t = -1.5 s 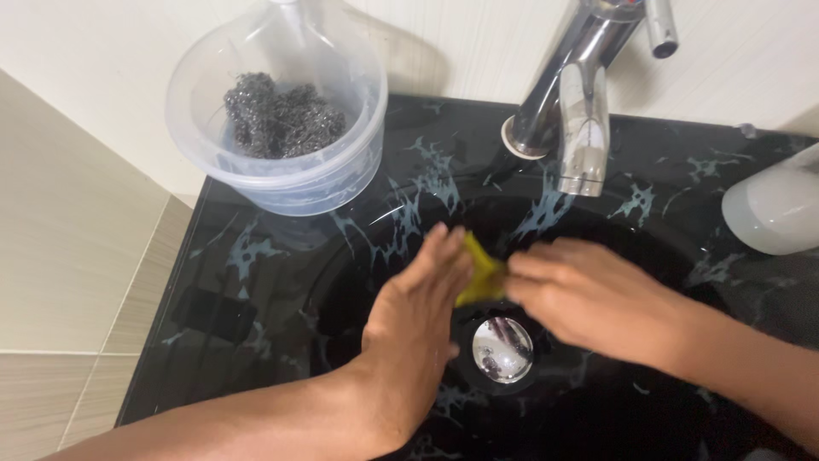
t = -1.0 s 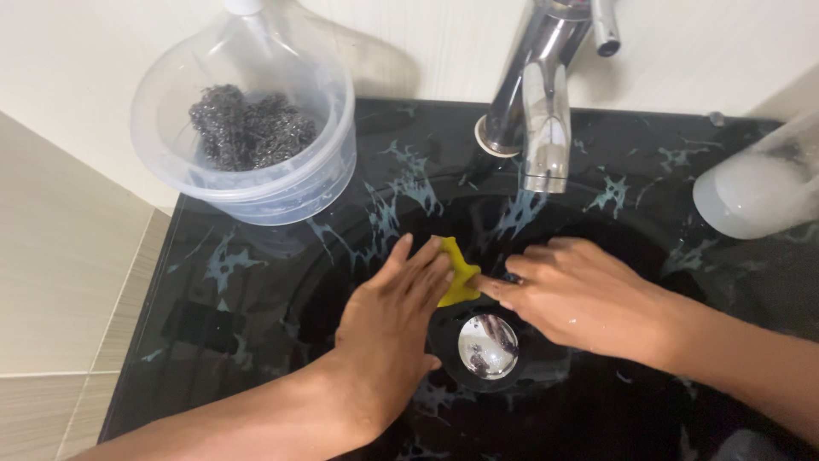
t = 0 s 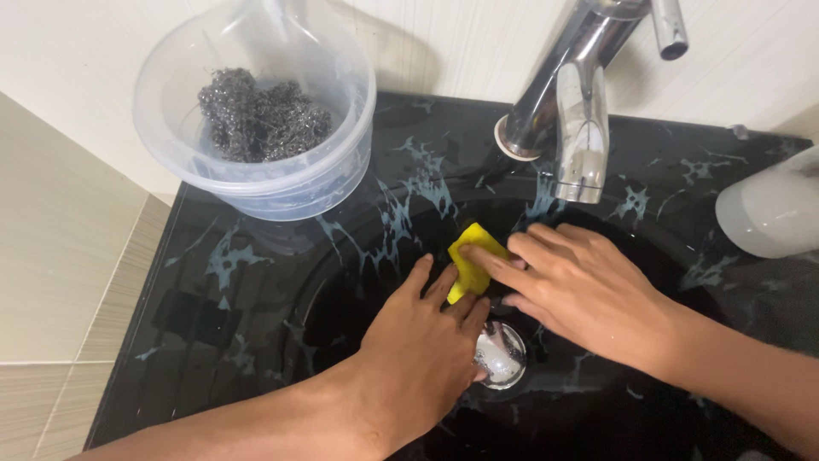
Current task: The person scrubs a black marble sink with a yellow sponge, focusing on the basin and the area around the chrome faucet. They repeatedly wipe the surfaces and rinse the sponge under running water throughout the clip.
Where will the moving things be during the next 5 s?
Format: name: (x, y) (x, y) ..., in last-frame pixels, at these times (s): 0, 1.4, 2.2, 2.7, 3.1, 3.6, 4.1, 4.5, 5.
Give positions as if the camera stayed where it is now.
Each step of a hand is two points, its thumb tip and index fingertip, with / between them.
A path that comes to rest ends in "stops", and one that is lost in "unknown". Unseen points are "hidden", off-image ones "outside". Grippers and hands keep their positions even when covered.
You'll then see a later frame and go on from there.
yellow sponge: (473, 261) (493, 256) (507, 294) (546, 297) (552, 294) (539, 267) (509, 264) (503, 277) (504, 259)
left hand: (473, 380)/(481, 300) (474, 286)/(476, 252) (468, 322)/(475, 298) (476, 347)/(468, 328) (483, 355)/(471, 344) (488, 356)/(471, 347) (477, 306)/(496, 260) (484, 293)/(483, 273) (495, 284)/(488, 252)
right hand: (514, 304)/(470, 246) (517, 263)/(515, 238) (559, 302)/(530, 278) (594, 304)/(577, 273) (599, 298)/(576, 262) (589, 285)/(566, 243) (523, 279)/(524, 259) (518, 295)/(505, 262) (515, 292)/(504, 235)

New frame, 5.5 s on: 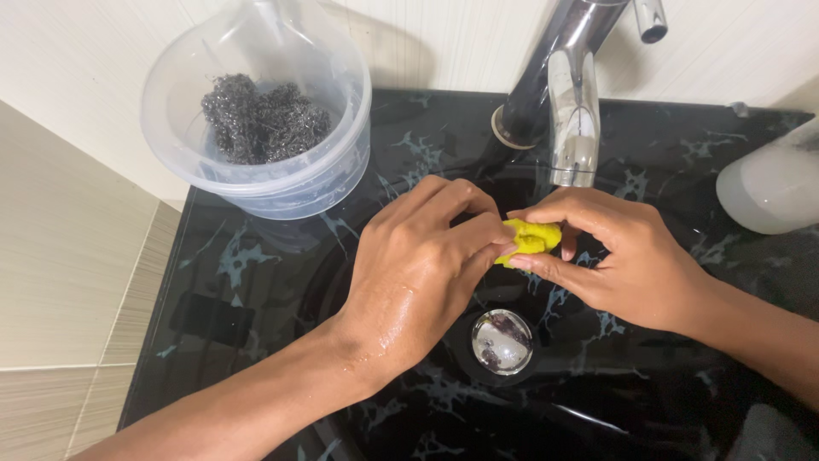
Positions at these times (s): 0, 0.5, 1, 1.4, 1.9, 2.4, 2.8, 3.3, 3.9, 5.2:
yellow sponge: (526, 239) (522, 225) (528, 227) (528, 218) (520, 222) (509, 246) (486, 254) (479, 282) (502, 216) (513, 217)
left hand: (505, 251)/(506, 235) (501, 245)/(498, 219) (494, 249)/(498, 232) (492, 257)/(494, 239) (452, 296)/(465, 278) (486, 276)/(484, 220) (437, 263)/(461, 238) (437, 274)/(451, 248) (447, 268)/(464, 234) (440, 287)/(482, 211)
right hand: (525, 271)/(520, 225) (526, 260)/(521, 206) (525, 259)/(522, 208) (530, 246)/(527, 203) (527, 247)/(523, 203) (514, 273)/(504, 226) (519, 281)/(500, 236) (508, 303)/(486, 268) (521, 297)/(500, 247) (544, 277)/(529, 236)

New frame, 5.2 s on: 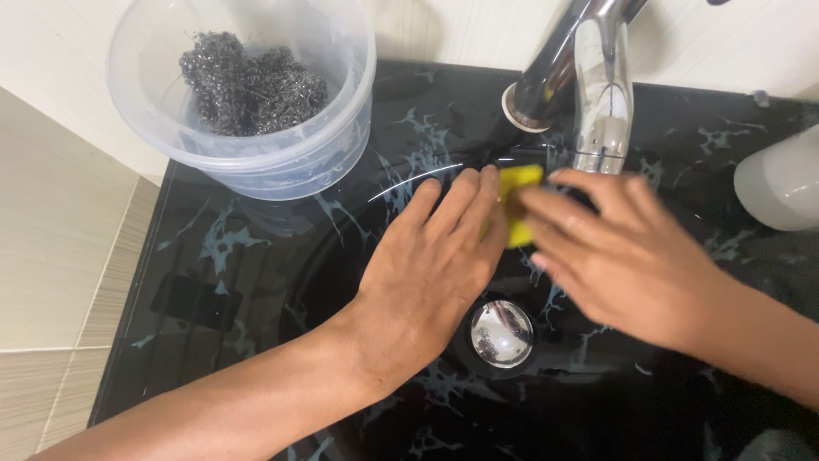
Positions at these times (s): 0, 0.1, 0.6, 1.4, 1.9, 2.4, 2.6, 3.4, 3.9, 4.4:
yellow sponge: (517, 205) (492, 260) (510, 220) (500, 209) (496, 225) (490, 263) (496, 201) (499, 200) (491, 236) (494, 210)
left hand: (437, 277)/(485, 197) (432, 286)/(479, 208) (443, 277)/(500, 193) (439, 276)/(496, 183) (442, 279)/(471, 197) (436, 310)/(462, 236) (436, 265)/(480, 168) (458, 273)/(490, 188) (460, 299)/(479, 207) (443, 327)/(486, 232)
right hand: (546, 269)/(532, 225) (531, 313)/(511, 275) (531, 271)/(529, 229) (531, 283)/(519, 220) (526, 299)/(501, 252) (519, 309)/(494, 272) (546, 269)/(525, 225) (532, 265)/(515, 217) (530, 298)/(508, 248) (543, 290)/(516, 212)

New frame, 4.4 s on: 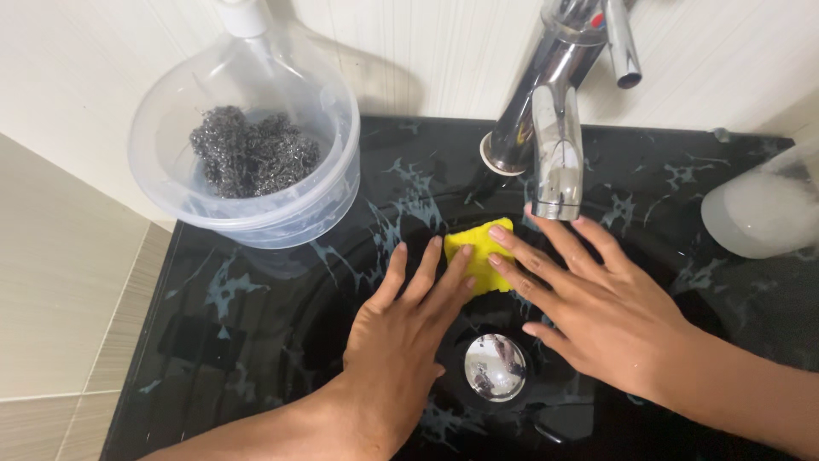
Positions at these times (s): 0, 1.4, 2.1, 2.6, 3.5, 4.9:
yellow sponge: (480, 256) (490, 218) (490, 224) (491, 211) (489, 240) (483, 252)
left hand: (437, 370)/(473, 277) (448, 375)/(481, 282) (444, 397)/(473, 307) (441, 400)/(474, 309) (445, 393)/(483, 301) (449, 404)/(475, 310)
right hand: (530, 331)/(500, 258) (531, 298)/(505, 232) (539, 293)/(517, 228) (530, 292)/(520, 216) (535, 298)/(506, 238) (532, 291)/(491, 242)

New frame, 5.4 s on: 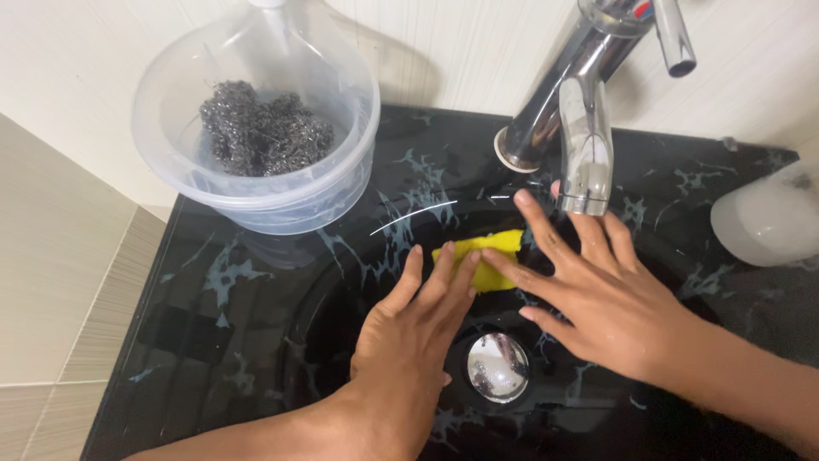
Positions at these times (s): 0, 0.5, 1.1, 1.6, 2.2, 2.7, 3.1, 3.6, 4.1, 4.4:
yellow sponge: (479, 261) (421, 267) (480, 273) (490, 267) (486, 289) (480, 274) (488, 258) (490, 251) (519, 229) (509, 273)
left hand: (441, 379)/(469, 288) (420, 400)/(408, 321) (438, 372)/(454, 295) (439, 369)/(459, 288) (413, 429)/(445, 338) (435, 365)/(456, 292) (437, 344)/(463, 265) (450, 355)/(471, 268) (447, 366)/(463, 278) (441, 374)/(459, 286)
right hand: (524, 314)/(482, 257) (523, 299)/(491, 243) (524, 315)/(509, 277) (510, 341)/(495, 301) (507, 302)/(495, 277) (505, 287)/(500, 271) (507, 313)/(519, 294) (519, 299)/(491, 275) (544, 272)/(531, 253) (531, 311)/(518, 294)

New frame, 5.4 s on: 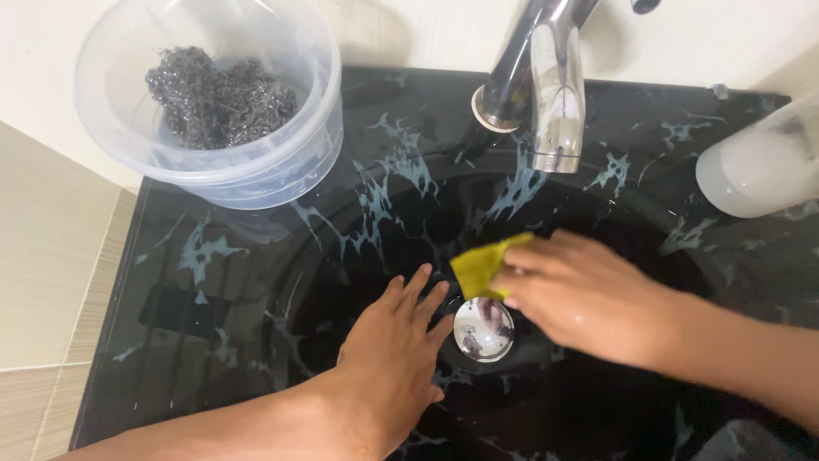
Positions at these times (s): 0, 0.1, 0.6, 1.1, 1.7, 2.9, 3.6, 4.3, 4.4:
yellow sponge: (489, 268) (490, 257) (493, 175) (499, 184) (485, 257) (486, 202) (477, 222) (478, 196) (469, 240)
left hand: (440, 395)/(447, 312) (444, 396)/(449, 314) (436, 366)/(448, 283) (432, 377)/(443, 294) (442, 326)/(454, 258) (441, 353)/(444, 262) (439, 353)/(445, 261) (435, 358)/(447, 273) (436, 356)/(448, 274)
right hand: (517, 304)/(498, 287) (517, 295)/(499, 272) (521, 237)/(503, 203) (528, 233)/(504, 211) (508, 296)/(485, 272) (519, 267)/(473, 210) (510, 275)/(466, 220) (507, 241)/(467, 182) (508, 281)/(474, 244)

